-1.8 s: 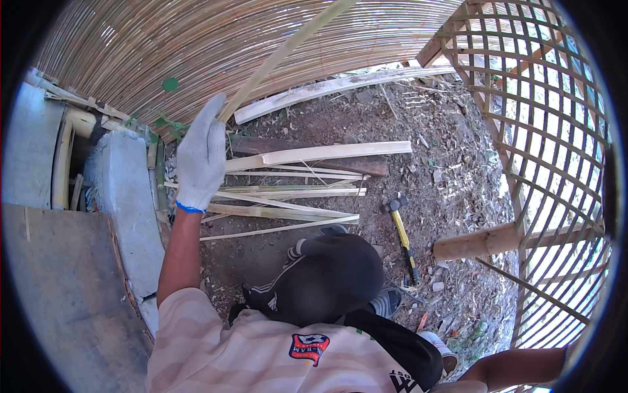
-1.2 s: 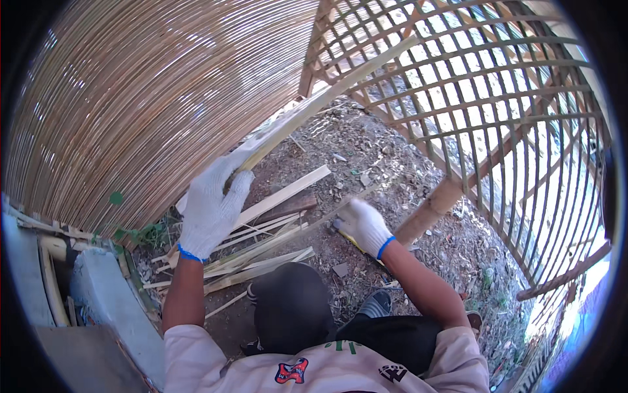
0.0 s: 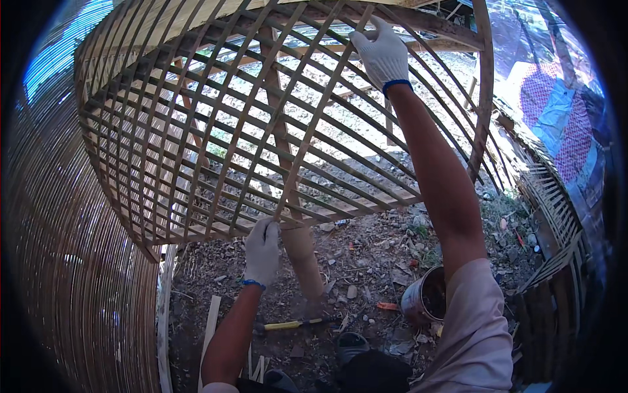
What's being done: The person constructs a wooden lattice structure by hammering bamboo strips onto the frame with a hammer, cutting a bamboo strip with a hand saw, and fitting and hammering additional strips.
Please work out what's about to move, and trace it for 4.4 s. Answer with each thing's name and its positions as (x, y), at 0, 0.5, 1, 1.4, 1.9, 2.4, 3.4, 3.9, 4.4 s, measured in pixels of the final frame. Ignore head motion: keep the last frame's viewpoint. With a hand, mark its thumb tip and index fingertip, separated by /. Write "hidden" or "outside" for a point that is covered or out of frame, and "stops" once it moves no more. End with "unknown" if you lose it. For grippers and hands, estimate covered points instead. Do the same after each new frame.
thin bamboo strip: (317, 116) (319, 111) (315, 121) (309, 131) (308, 141) (309, 139) (309, 126) (298, 150) (307, 145)
left hand: (275, 224)/(276, 220) (275, 214)/(277, 212) (271, 223)/(271, 226) (264, 234)/(265, 235) (264, 234)/(266, 235) (262, 233)/(266, 234) (257, 236)/(262, 239) (260, 233)/(263, 233) (264, 231)/(265, 235)
right hand: (354, 34)/(372, 23) (354, 24)/(376, 15) (351, 24)/(377, 12) (353, 25)/(379, 12) (357, 25)/(381, 9) (354, 26)/(381, 9) (349, 29)/(377, 12) (359, 25)/(384, 10) (358, 27)/(383, 11)

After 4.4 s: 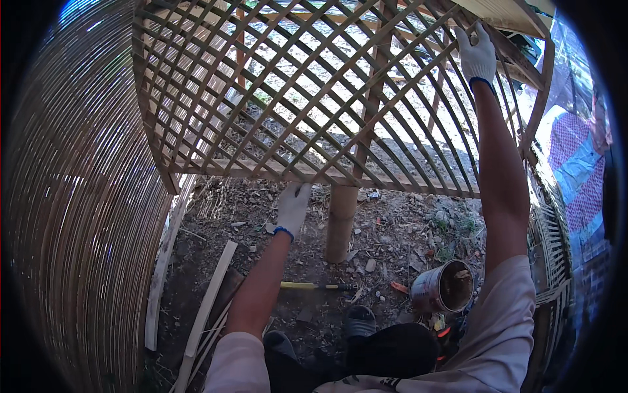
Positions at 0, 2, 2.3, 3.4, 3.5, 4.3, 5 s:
thin bamboo strip: (383, 112) hidden hidden (314, 196) (310, 199) (222, 249) (180, 248)
hand saw with wooden handle: hidden (470, 307) (470, 307) (466, 333) (465, 329) (519, 212) (373, 145)
left hand: (308, 184)/(305, 188) (229, 275)/(235, 284) (222, 272)/(230, 282) (249, 301)/(254, 308) (245, 304)/(250, 311) (212, 365)/(218, 371) (194, 343)/(198, 341)

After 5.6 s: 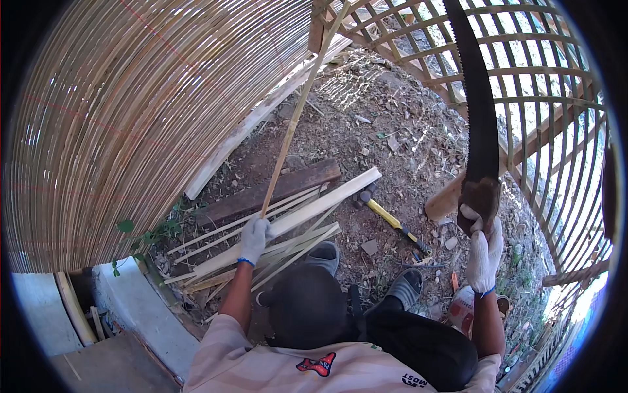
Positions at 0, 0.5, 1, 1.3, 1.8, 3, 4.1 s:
thin bamboo strip: (296, 116) (290, 186) (363, 150) (377, 143) stops
hand saw with wooden handle: (482, 123) (355, 158) (327, 177) (329, 173) (320, 174) (321, 182) (321, 182)
wide pale bamboo slat: (287, 222) (304, 218) stops
left hand: (260, 222)/(267, 227) (236, 278)/(236, 285) (302, 178)/(299, 183) (312, 169)/(309, 177) (311, 171)/(307, 177) (308, 170)/(300, 158) (309, 172)/(299, 155)
right hand: (475, 232)/(475, 228) (424, 244)/(423, 222) (353, 219)/(358, 214) (345, 215)/(348, 213) (344, 220)/(344, 224) (340, 225)/(341, 231) (341, 221)/(344, 231)

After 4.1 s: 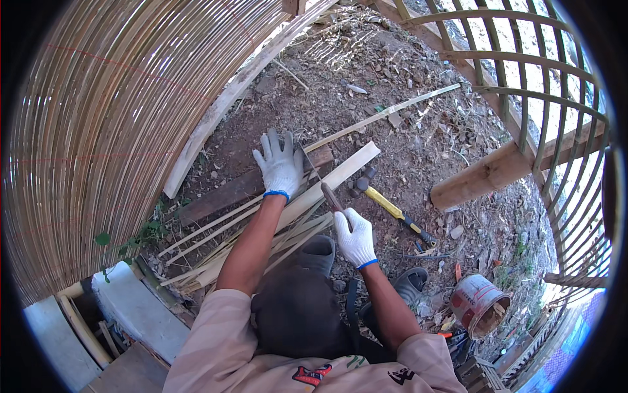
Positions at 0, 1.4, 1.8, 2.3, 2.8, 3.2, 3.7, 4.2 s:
right hand: (337, 214)/(341, 223) (329, 203)/(335, 213) (332, 207)/(336, 216) (334, 226)/(336, 234) (329, 209)/(335, 219) (334, 216)/(337, 224) (335, 222)/(340, 232) (331, 207)/(336, 215)

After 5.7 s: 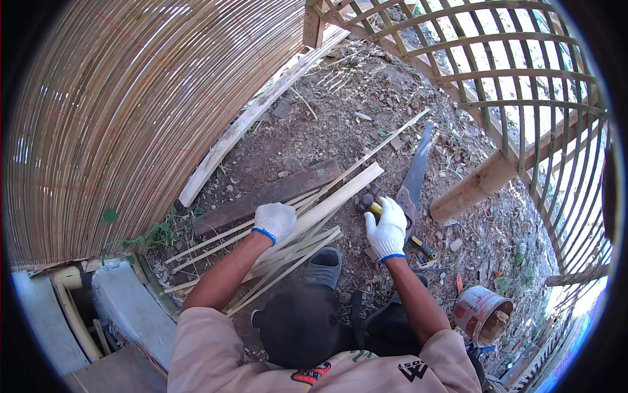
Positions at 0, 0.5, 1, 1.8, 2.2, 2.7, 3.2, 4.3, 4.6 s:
thin bamboo strip: (353, 168) (371, 172) (357, 171) hidden hidden (593, 141) (589, 132) (579, 134) (577, 132)
left hand: (289, 216)/(285, 219) (310, 262)/(310, 256) (293, 184)/(291, 164) (569, 140)/(564, 127) (590, 161)/(585, 148) (493, 155)/(492, 143) (475, 130)/(478, 134) stops
right hand: (370, 214)/(383, 198) (341, 187)/(331, 191) (361, 218)/(363, 228) (571, 169)/(569, 152) unknown

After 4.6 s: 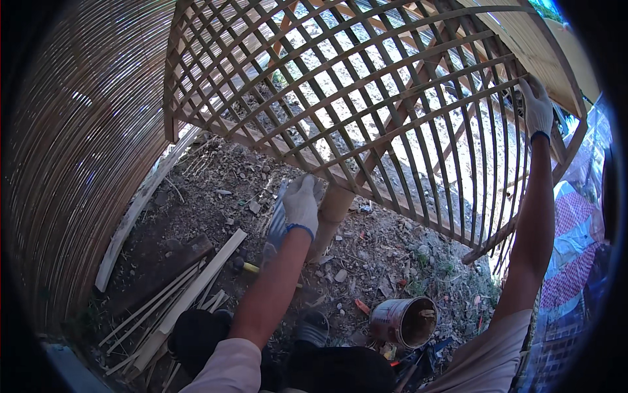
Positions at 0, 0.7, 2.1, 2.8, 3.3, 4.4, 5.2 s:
thin bamboo strip: (412, 124) (422, 122) (417, 119) (417, 120) (419, 117) (257, 221) (162, 279)
left hand: (309, 176)/(311, 174) (309, 172)/(311, 173) (305, 174)/(306, 173) (309, 175)/(312, 171) (311, 165)/(314, 167) (145, 246)/(147, 247) (111, 315)/(115, 318)
right hand: (522, 79)/(526, 75) (521, 79)/(523, 75) (520, 78)/(524, 72) (522, 77)/(526, 73) (523, 76)/(526, 72) (415, 188)/(413, 177) (225, 239)/(226, 231)

